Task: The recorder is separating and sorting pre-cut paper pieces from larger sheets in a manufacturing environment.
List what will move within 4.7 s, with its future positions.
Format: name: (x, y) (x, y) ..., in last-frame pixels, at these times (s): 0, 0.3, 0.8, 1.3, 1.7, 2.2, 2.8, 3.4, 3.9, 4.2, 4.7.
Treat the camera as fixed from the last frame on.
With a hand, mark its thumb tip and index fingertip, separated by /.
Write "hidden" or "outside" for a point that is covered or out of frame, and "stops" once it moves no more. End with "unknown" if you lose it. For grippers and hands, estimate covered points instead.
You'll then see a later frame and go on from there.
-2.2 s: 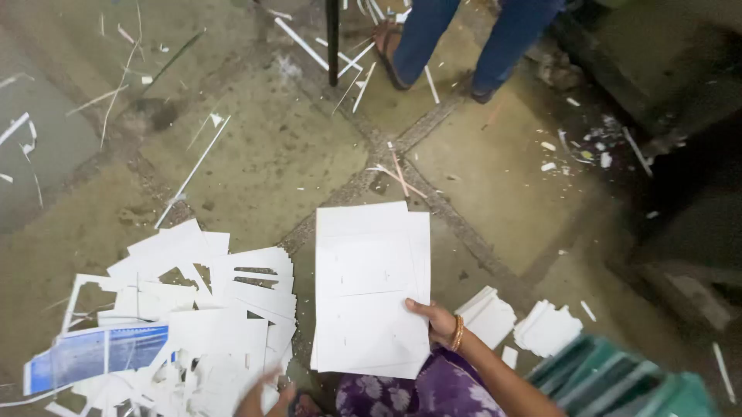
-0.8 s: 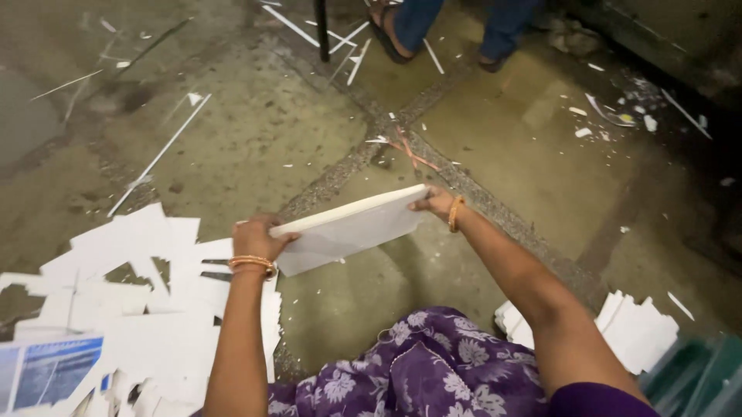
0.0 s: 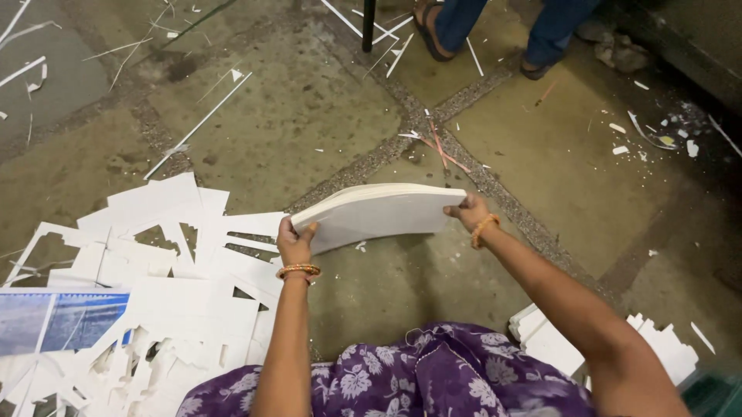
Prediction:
stack of white pre-cut sheets: (373, 214) (391, 222) (390, 219) (392, 217) (402, 244) (396, 281) stops
left hand: (317, 223)/(304, 216) (335, 231)/(316, 210) (346, 234)/(309, 205) (328, 229)/(315, 225) (340, 216)/(329, 222) (353, 246)/(347, 240) (366, 256)/(357, 257) (359, 257)/(359, 260) (378, 264)/(360, 244) (370, 258)/(351, 239) (357, 251)/(340, 244)
right hand: (445, 210)/(445, 200) (464, 225)/(465, 198) (449, 222)/(460, 193) (457, 216)/(461, 208) (467, 226)/(469, 223) (461, 277)/(473, 276) (379, 237)/(374, 238) (384, 237)/(381, 244) (382, 237)/(379, 244) (378, 238)/(375, 224) (394, 255)/(387, 235)

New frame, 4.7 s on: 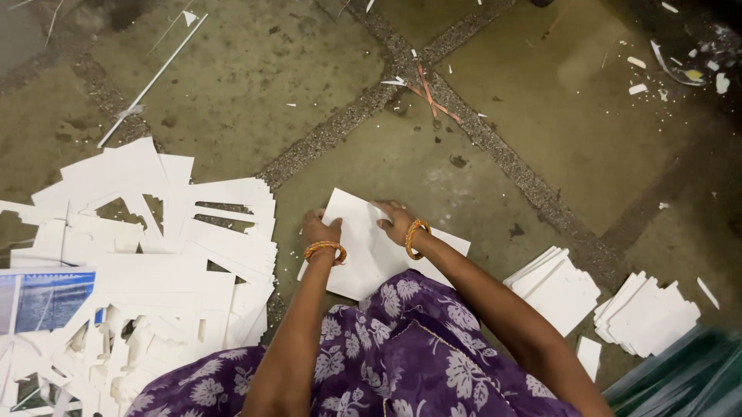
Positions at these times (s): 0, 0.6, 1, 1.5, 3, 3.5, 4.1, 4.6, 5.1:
batch of white die-cut sheet frames: hidden (367, 251) (373, 256) (365, 260) (379, 240) (381, 238) (391, 247) stops
bundle of white cut-out cards: hidden hidden hidden hidden (363, 259) (365, 259) (420, 212) (411, 243) (546, 222)
left hand: (340, 220)/(321, 212) (355, 241)/(353, 230) (361, 257)/(363, 246) (363, 239)/(360, 238) (337, 242)/(341, 234) (337, 244)/(351, 238) (340, 236)/(304, 228) (386, 244)/(387, 237) (385, 269)/(368, 239)
right hand: (379, 223)/(372, 202) (365, 213)/(371, 222) (361, 211)/(369, 225) (365, 261)/(366, 231) (370, 255)/(364, 241) (372, 249)/(373, 241) (441, 206)/(435, 198) (418, 237)/(414, 220) (557, 212)/(555, 200)

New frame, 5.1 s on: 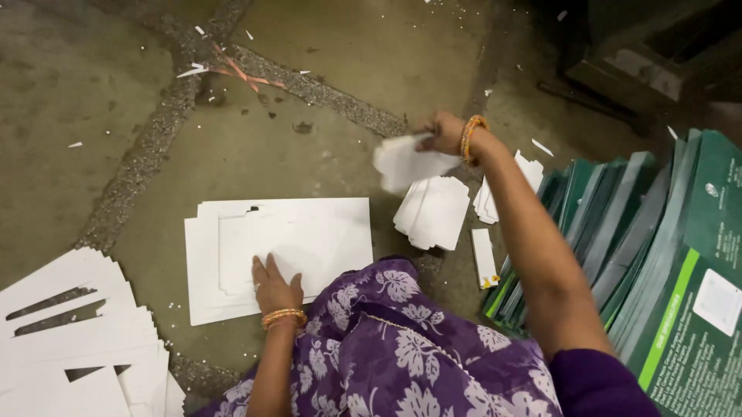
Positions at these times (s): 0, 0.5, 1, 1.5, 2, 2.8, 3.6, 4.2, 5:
batch of white die-cut sheet frames: (290, 253) (290, 253) (290, 253) (290, 253) (291, 259) (299, 251) (249, 294) (228, 297) (201, 288)
bundle of white cut-out cards: (412, 162) (451, 218) (447, 215) (444, 228) stops
bundle of white cut-out cards: hidden hidden hidden hidden hidden hidden hidden (283, 279) (257, 283)
left hand: (298, 275)/(266, 256) (289, 268)/(258, 254) (280, 279)/(246, 266) (296, 275)/(264, 261) (310, 269)/(268, 251) (336, 249)/(326, 237) (272, 272)/(270, 263) (265, 280)/(257, 263) (231, 278)/(227, 262)
right hand: (416, 149)/(411, 138) (416, 168)/(415, 149) (445, 209)/(462, 183) (415, 206)/(444, 184) (351, 241)/(376, 215) (363, 204)/(369, 179) (223, 251)/(233, 241) (214, 227)/(239, 225) (236, 237)/(248, 229)

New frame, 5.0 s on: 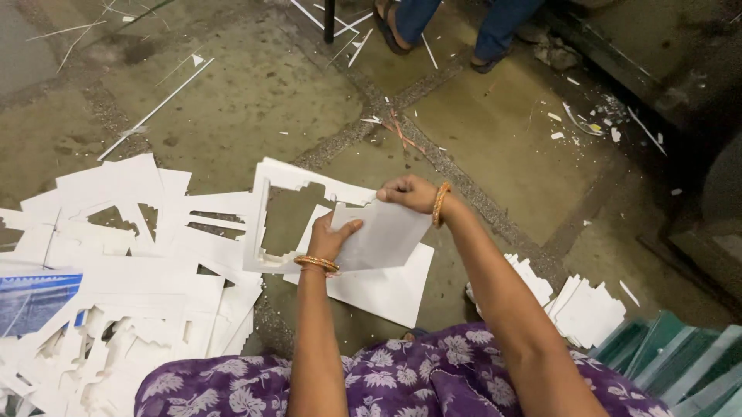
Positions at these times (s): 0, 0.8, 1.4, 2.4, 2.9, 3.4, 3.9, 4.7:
batch of white die-cut sheet frames: (336, 222) (379, 252) (351, 214) (351, 214) (351, 214) (350, 213) (343, 222) (191, 156)
bundle of white cut-out cards: (371, 237) (319, 200) (345, 200) (368, 215) (501, 216) (508, 269) stops
left hand: (361, 223)/(357, 216) (299, 200)/(294, 180) (342, 199)/(331, 196) (365, 208)/(354, 216) (362, 260)/(355, 230) (362, 263)/(349, 238) (365, 269)/(354, 246) (245, 186)/(211, 176)
right hand: (378, 198)/(379, 203) (390, 183)/(391, 194) (366, 196)/(361, 187) (381, 212)/(373, 203) (513, 205)/(517, 197) (528, 270)/(525, 266) (534, 265)/(544, 250) (454, 248)/(456, 229)

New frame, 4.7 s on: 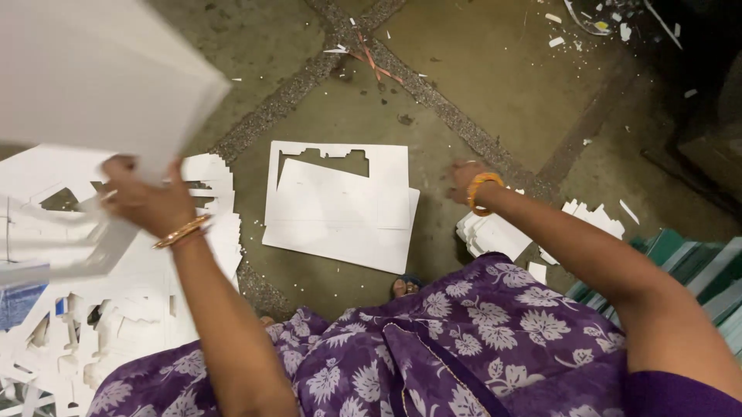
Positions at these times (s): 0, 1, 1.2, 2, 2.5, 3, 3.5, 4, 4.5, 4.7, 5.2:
stack of white pre-cut sheets: (342, 229) (342, 229) (342, 229) (338, 217) (337, 214) (315, 161) (314, 164) (317, 176) (317, 208) (317, 212) (316, 223)
batch of white die-cut sheet frames: (99, 139) (51, 207) stops
thin batch of white die-cut sheet frames: (342, 185) (323, 158) (308, 129) (12, 301) stops
left hand: (182, 164)/(132, 161) (355, 222)/(340, 186) (304, 185)/(301, 156) (272, 231)/(229, 248) (295, 225)/(270, 247) (258, 183)/(206, 168) (270, 189)/(248, 181) (257, 191)/(256, 191) (262, 165)/(263, 177) (266, 166)/(262, 188) (264, 173)/(276, 181)
right hand: (448, 195)/(449, 172) (378, 185)/(393, 189) (361, 150)/(354, 150) (353, 192)/(359, 170) (336, 180)/(348, 167) (313, 155)/(319, 145) (297, 187)/(280, 154) (288, 175)/(289, 156) (303, 182)/(306, 168) (303, 189)/(297, 180) (302, 204)/(295, 199)

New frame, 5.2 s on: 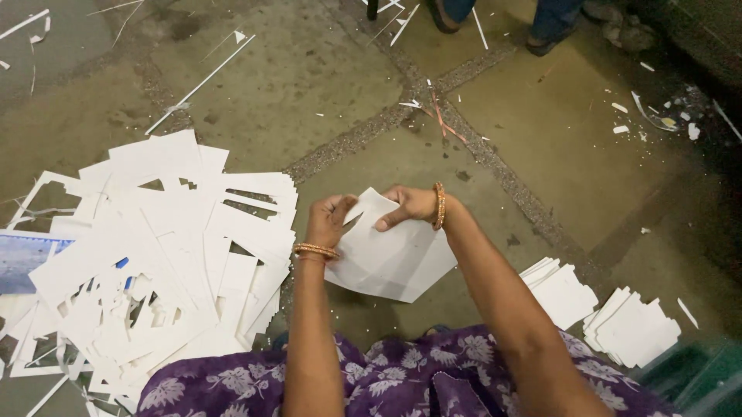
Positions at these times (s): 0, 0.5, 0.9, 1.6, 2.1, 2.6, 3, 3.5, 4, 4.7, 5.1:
stack of white pre-cut sheets: (388, 248) (380, 257) (390, 245) (383, 273) (370, 275) (377, 281) (372, 279) stops
bundle of white cut-out cards: hidden hidden hidden hidden hidden (357, 242) (352, 245) (367, 230) (334, 213) (372, 222) (374, 217)
torn white die-cut sheet: hidden hidden (431, 191) (401, 191) (388, 178) (406, 185) (403, 180) (415, 163) (408, 164) stops
left hand: (352, 197)/(357, 207) (365, 195)/(349, 210) (382, 211)/(363, 194) (368, 243)/(355, 221) (366, 233)/(352, 227) (376, 238)/(370, 232) (366, 247)/(365, 240) (367, 235)/(360, 225) (328, 211)/(319, 207) (376, 224)/(347, 207) (368, 222)/(357, 215)
right hand: (380, 228)/(372, 224) (382, 224)/(374, 222) (385, 201)/(377, 195) (361, 215)/(365, 210) (366, 210)/(375, 200) (388, 199)/(386, 207) (372, 212)/(374, 211) (392, 205)/(413, 171) (377, 205)/(372, 193) (381, 229)/(385, 203) (390, 228)/(392, 199)

